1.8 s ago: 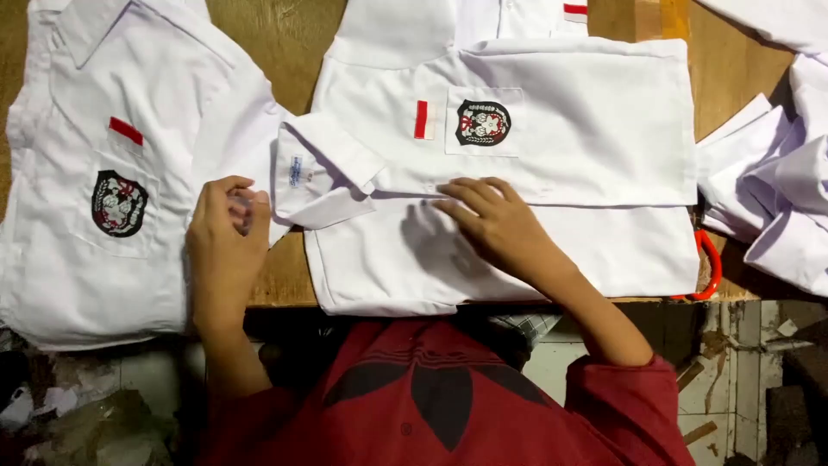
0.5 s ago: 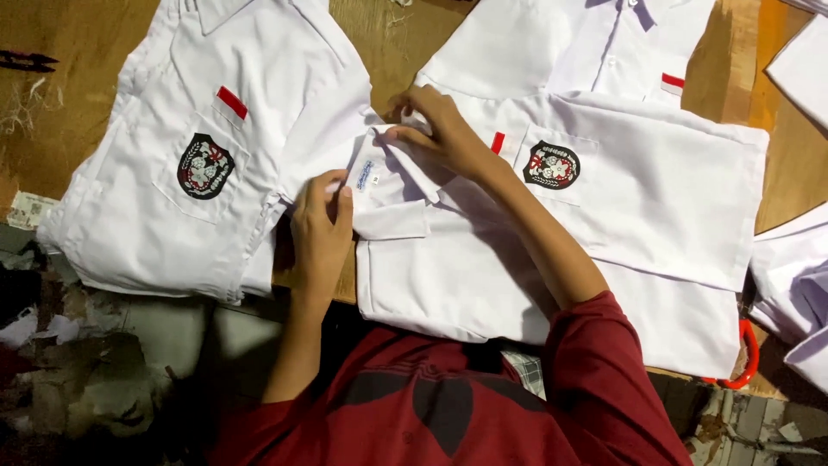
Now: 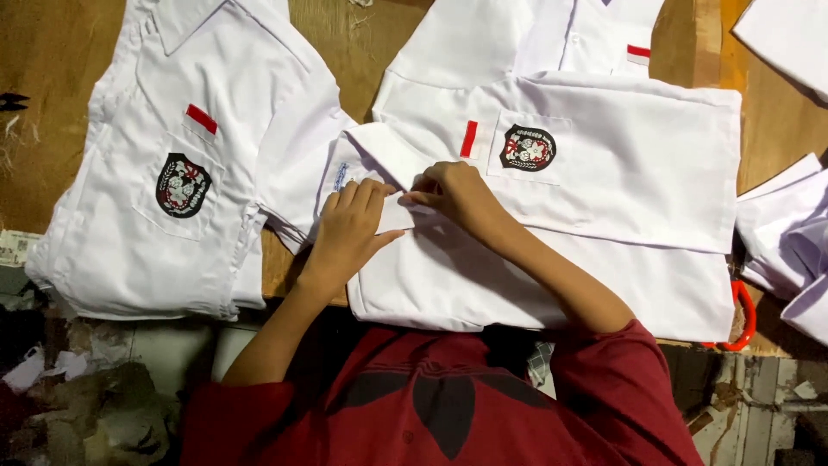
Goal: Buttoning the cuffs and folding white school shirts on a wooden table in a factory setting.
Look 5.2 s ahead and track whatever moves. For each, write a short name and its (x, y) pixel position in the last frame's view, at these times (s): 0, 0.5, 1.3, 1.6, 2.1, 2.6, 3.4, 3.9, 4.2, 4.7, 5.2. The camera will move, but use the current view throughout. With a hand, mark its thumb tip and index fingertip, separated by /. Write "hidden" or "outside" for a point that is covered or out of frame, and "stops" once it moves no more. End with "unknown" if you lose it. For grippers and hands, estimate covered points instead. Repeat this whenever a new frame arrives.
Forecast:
left hand: (399, 232)/(386, 192) (372, 186)/(366, 191) (400, 191)/(394, 194) (426, 168)/(421, 171) (440, 165)/(434, 170) (440, 169)/(438, 174) (439, 170)/(436, 166) (430, 158)/(430, 163) (430, 164)/(432, 169) (444, 175)/(432, 150) (443, 172)/(449, 157)
right hand: (407, 200)/(416, 198) (412, 181)/(416, 180) (416, 178)/(414, 186) (436, 161)/(436, 163) (449, 166)/(446, 167) (442, 171)/(447, 168) (448, 166)/(453, 166) (449, 168)/(453, 166) (451, 166)/(456, 168) (456, 167)/(456, 170) (448, 172)/(450, 172)

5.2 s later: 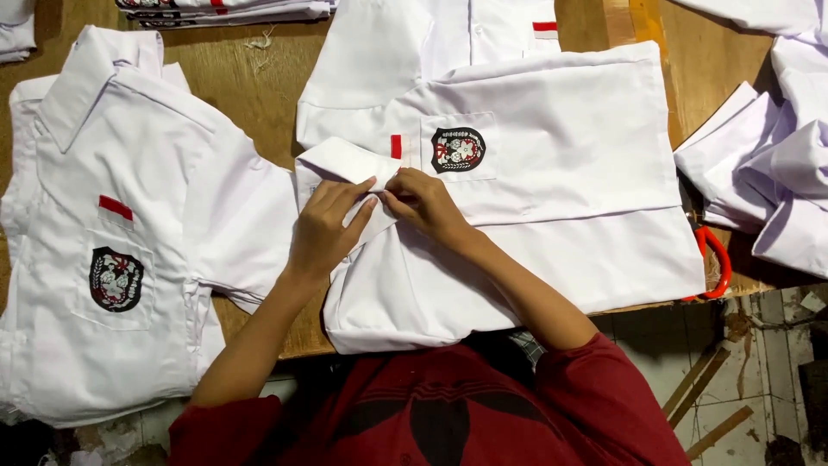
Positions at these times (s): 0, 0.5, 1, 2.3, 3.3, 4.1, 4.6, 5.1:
left hand: (373, 200)/(374, 184) (370, 205)/(358, 189) (361, 198)/(348, 188) (335, 187)/(336, 161) (314, 187)/(303, 162) (317, 193)/(312, 171) (314, 191)/(307, 167) (311, 188)/(303, 167)
right hand: (382, 196)/(385, 195) (384, 200)/(384, 200) (376, 208)/(374, 205) (386, 199)/(385, 191) (388, 203)/(390, 199) (394, 224)/(391, 216) (383, 221)/(386, 219) (383, 202)/(389, 201)

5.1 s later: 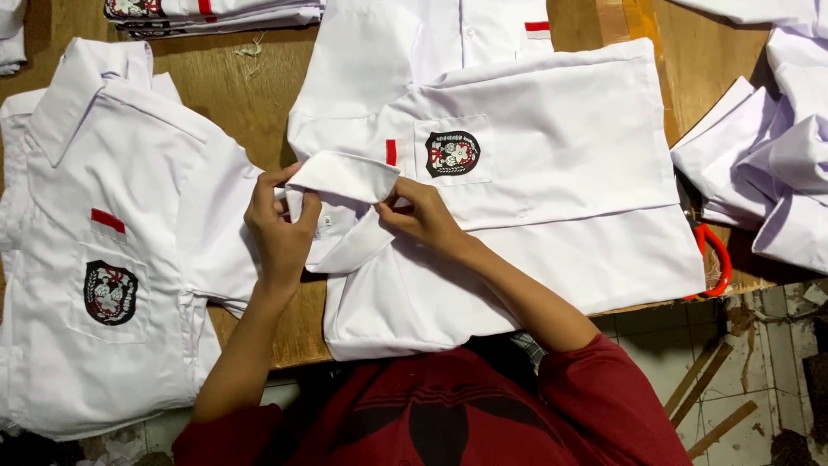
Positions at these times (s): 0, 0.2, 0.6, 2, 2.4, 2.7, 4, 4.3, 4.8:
left hand: (305, 196)/(295, 175) (304, 195)/(297, 175) (303, 194)/(295, 174) (383, 196)/(370, 192) (384, 192)/(373, 201) (377, 182)/(369, 186) (374, 191)/(362, 186) (380, 189)/(364, 195) (374, 196)/(355, 176)
right hand: (379, 207)/(384, 206) (381, 203)/(385, 200) (384, 200)/(389, 200) (390, 187)/(391, 183) (394, 180)/(389, 171) (387, 179)/(384, 162) (386, 196)/(389, 194) stops

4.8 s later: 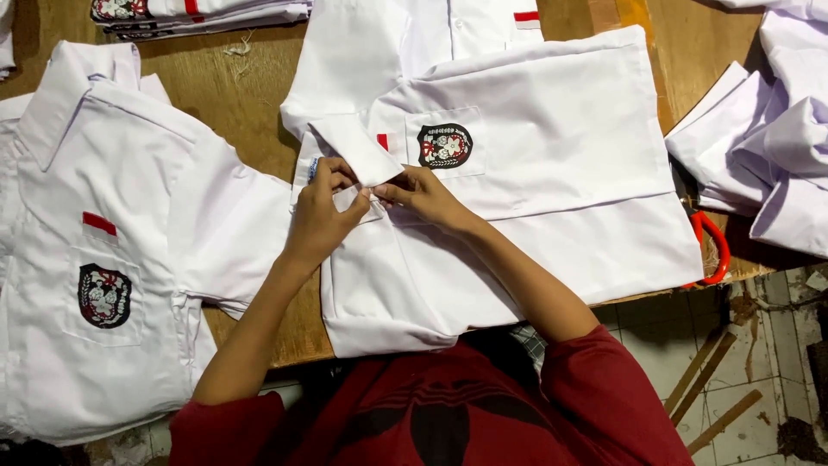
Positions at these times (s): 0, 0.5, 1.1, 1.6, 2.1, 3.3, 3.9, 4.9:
left hand: (367, 192)/(347, 173) (359, 187)/(339, 196) (351, 175)/(331, 212) (348, 182)/(334, 217) (354, 213)/(351, 215) (363, 201)/(345, 208) (329, 231)/(307, 240) (263, 224)/(241, 217)
right hand: (376, 191)/(376, 191) (379, 193)/(374, 185) (369, 199)/(367, 187) (359, 217)/(358, 197) (366, 219)/(364, 196) (373, 205)/(373, 185) (437, 202)/(429, 169) (507, 186)/(498, 177)

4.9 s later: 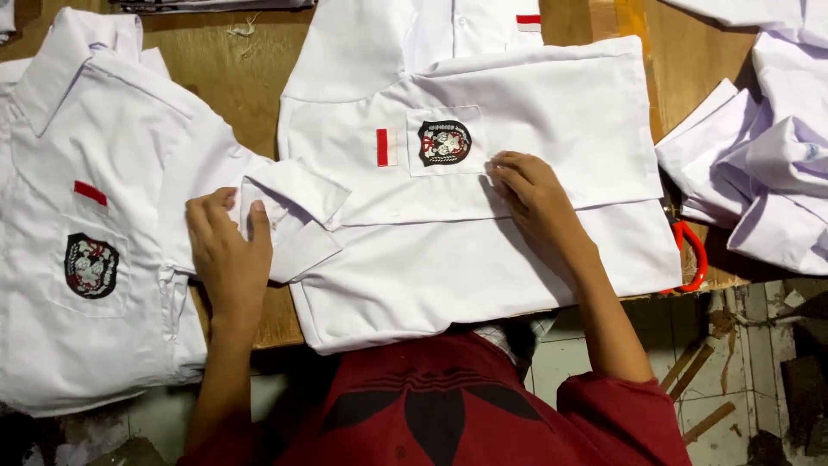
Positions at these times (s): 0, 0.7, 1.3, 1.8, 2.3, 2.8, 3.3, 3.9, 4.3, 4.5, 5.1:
white school shirt with pocket badge: (462, 188) (464, 196) (458, 192) (457, 188) (444, 131) (458, 139) (464, 150) (457, 176) stops
left hand: (255, 204)/(233, 195) (284, 150)/(281, 143) (302, 67)/(282, 86) (296, 36)/(296, 23) outside (417, 293)/(408, 273) (418, 299)/(408, 298) (391, 240)/(396, 227) (350, 197)/(355, 177) (349, 198)/(356, 178) (361, 204)/(361, 187)
right hand: (497, 182)/(489, 173) (653, 139)/(653, 129) (623, 73)/(639, 75) (613, 63)/(623, 71) unknown

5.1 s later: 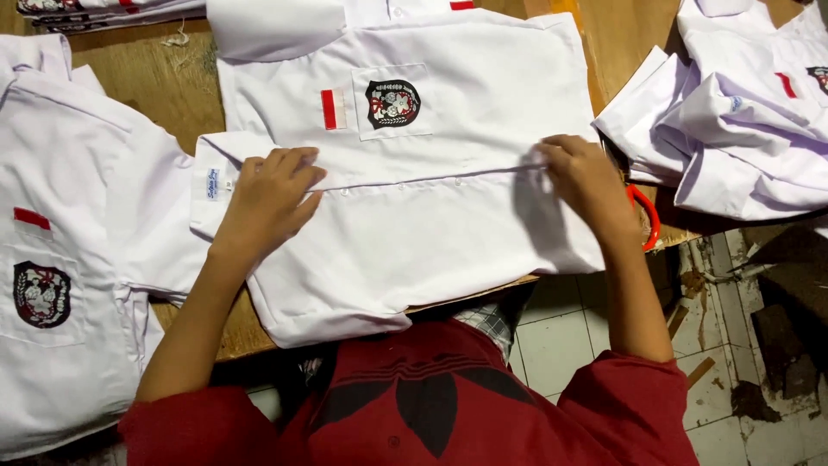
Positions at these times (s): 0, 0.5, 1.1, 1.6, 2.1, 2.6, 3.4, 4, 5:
left hand: (319, 194)/(317, 178) (341, 192)/(331, 187) (335, 178)/(322, 178) (336, 186)/(330, 178) (337, 190)/(331, 190) (335, 187)/(331, 178) (334, 189)/(327, 186) stops
right hand: (543, 169)/(533, 155) (359, 190)/(360, 181) (350, 181)/(356, 175) (344, 186)/(344, 182) (344, 186)/(345, 181) (345, 192)/(346, 182) (341, 195)/(350, 183) (342, 192)/(346, 181) (346, 186)/(350, 176)

